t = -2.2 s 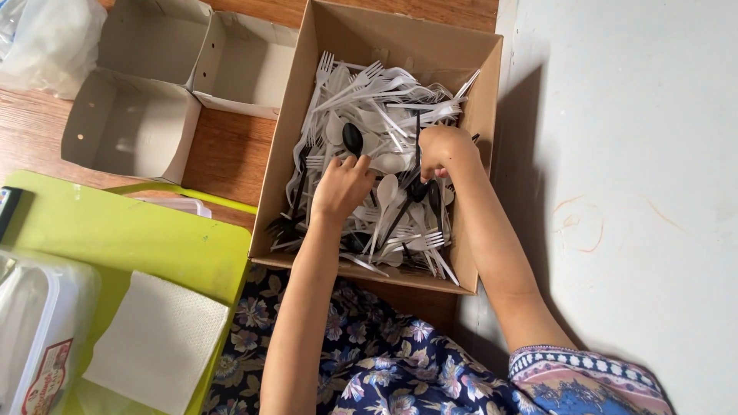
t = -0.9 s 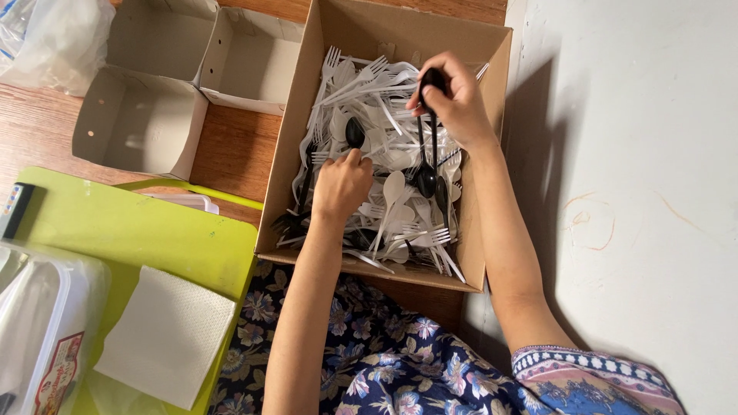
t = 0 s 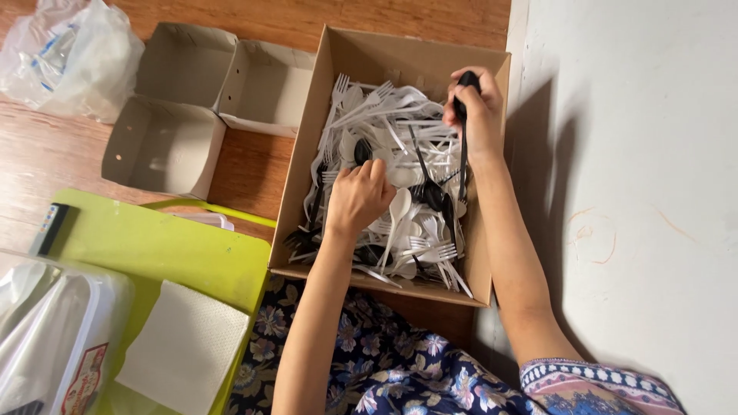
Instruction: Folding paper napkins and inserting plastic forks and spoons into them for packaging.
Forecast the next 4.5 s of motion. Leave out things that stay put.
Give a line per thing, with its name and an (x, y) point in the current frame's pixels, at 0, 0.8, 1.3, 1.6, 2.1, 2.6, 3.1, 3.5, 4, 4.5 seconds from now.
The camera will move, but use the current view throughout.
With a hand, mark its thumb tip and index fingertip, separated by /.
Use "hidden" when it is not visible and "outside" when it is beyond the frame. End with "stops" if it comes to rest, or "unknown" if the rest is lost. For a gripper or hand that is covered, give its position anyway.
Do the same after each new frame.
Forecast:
black plastic spoon: (465, 124) (435, 132) (428, 123) (425, 118) (373, 140) (361, 148) (360, 148) (366, 146) (374, 150) (335, 153)
clear plastic fork: hidden hidden hidden hidden hidden hidden (352, 152) (354, 139) (356, 144) (323, 153)
left hand: (384, 178)/(379, 176) (377, 171)/(382, 166) (394, 168)/(394, 177) (397, 171)/(396, 164) (378, 150)/(383, 148) (361, 156)/(369, 171) (362, 151)/(365, 151) (355, 154)/(359, 146) (373, 159)/(372, 152) (339, 153)/(329, 149)
right hand: (454, 88)/(456, 80) (431, 98)/(426, 91) (450, 86)/(447, 86) (439, 92)/(435, 86) (369, 125)/(361, 115) (350, 138)/(341, 124) (349, 132)/(346, 99) (361, 125)/(361, 98) (364, 120)/(362, 99) (350, 175)/(341, 147)

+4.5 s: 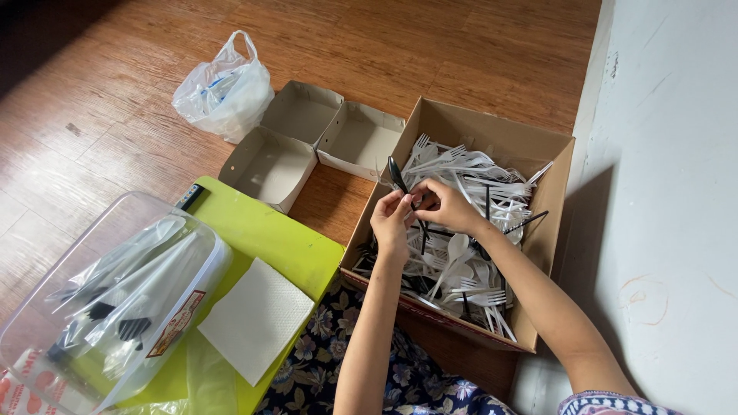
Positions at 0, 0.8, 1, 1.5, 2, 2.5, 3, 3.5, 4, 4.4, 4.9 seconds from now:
black plastic spoon: (406, 194) (405, 191) (409, 183) (387, 194) (391, 198) (399, 197) (397, 202) (298, 294) (252, 326) stops
clear plastic fork: (395, 193) (392, 192) (395, 189) (395, 183) (397, 191) (395, 197) (399, 207) (296, 299) (246, 329) stops
left hand: (409, 194)/(400, 191) (411, 191)/(407, 193) (410, 190)/(408, 189) (412, 189)/(407, 184) (405, 190)/(382, 182) (394, 192)/(365, 180) (380, 201)/(375, 190) (283, 335)/(254, 312) (289, 357)/(267, 348) stops
right hand: (415, 214)/(412, 190) (413, 209)/(411, 194) (415, 202)/(415, 187) (413, 198)/(409, 193) (411, 208)/(409, 198) (413, 205)/(407, 201) (410, 205)/(407, 203) (317, 275)/(307, 270) (281, 304)/(280, 303) (289, 307)/(281, 300) (287, 306)/(281, 302)

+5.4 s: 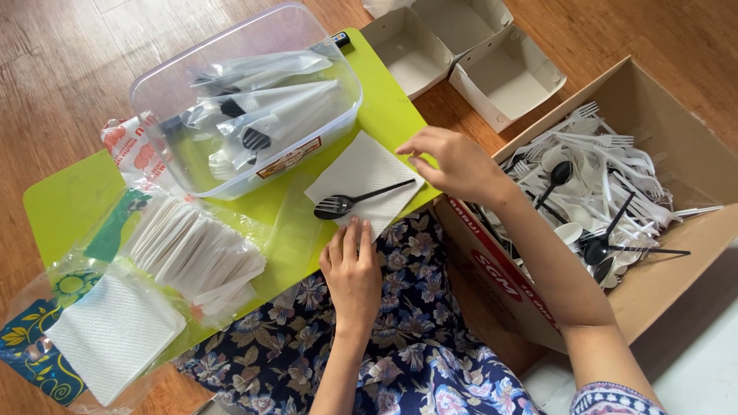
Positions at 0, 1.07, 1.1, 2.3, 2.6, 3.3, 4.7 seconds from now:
clear plastic fork: (353, 201) (351, 201) (350, 201) (355, 202) (358, 202) (368, 197) (368, 195)
left hand: (373, 244)/(367, 225) (375, 246)/(371, 222) (375, 246)/(371, 223) (378, 242)/(372, 224) (383, 249)/(374, 225) (354, 208)/(356, 195) (353, 204)/(359, 199)
right hand: (412, 163)/(402, 160) (385, 195)/(375, 183) (386, 194)/(376, 183) (409, 201)/(399, 186) (386, 233)/(376, 222) (386, 230)/(377, 220) (387, 211)/(385, 198)

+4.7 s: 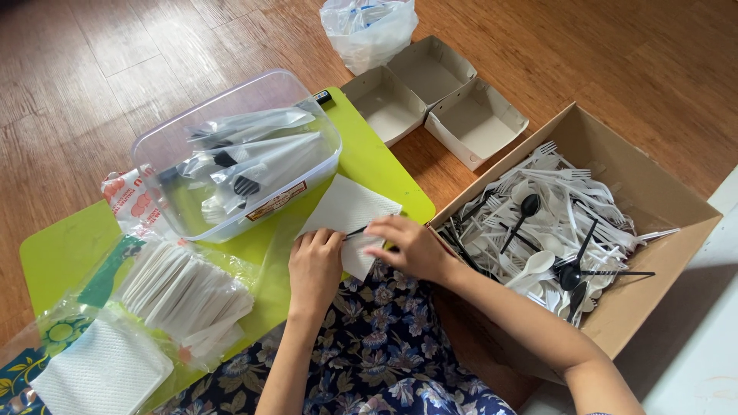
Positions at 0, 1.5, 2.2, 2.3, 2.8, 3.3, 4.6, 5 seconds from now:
right hand: (368, 248)/(365, 236) (381, 227)/(373, 226) (362, 265)/(355, 260) (361, 265)/(355, 260) (364, 255)/(362, 255) (351, 232)/(352, 231) (349, 248)/(348, 239) (362, 238)/(353, 234)

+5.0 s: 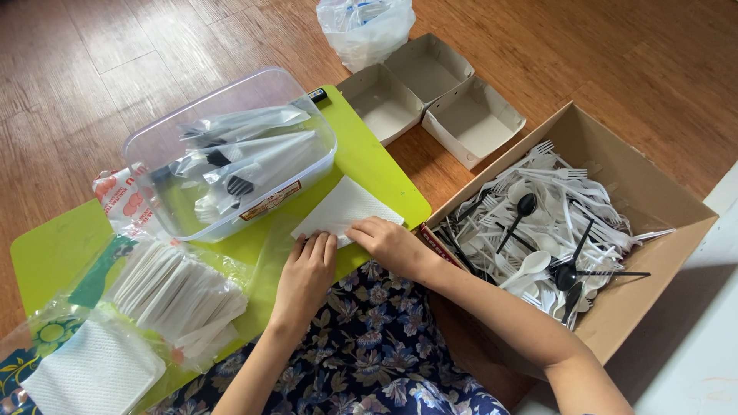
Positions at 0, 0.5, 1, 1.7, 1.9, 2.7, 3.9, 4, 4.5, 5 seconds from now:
right hand: (359, 237)/(350, 233) (367, 244)/(353, 235) (370, 238)/(362, 231) (385, 223)/(374, 222) (386, 227)/(370, 222) (360, 240)/(351, 235) (366, 236)/(361, 234) stops

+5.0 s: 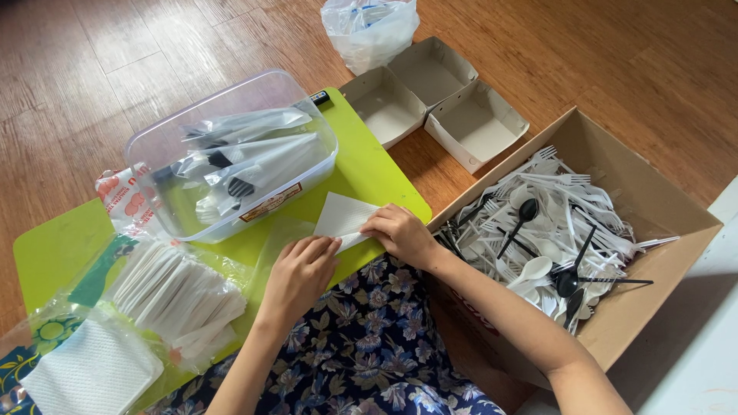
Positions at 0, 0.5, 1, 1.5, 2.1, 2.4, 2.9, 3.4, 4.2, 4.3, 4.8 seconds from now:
white paper napkin: (346, 222) (346, 222) (346, 225) (345, 229) (344, 236) (344, 237) (347, 234) (347, 234) (341, 244) stops
left hand: (334, 259)/(338, 245) (329, 258)/(336, 241) (328, 257)/(329, 242) (323, 253)/(322, 246) (319, 253)/(321, 247) (321, 254)/(320, 247) (326, 275)/(327, 254) (317, 266)/(322, 251) (315, 259)/(308, 254) (316, 258)/(308, 258) (328, 260)/(317, 244)

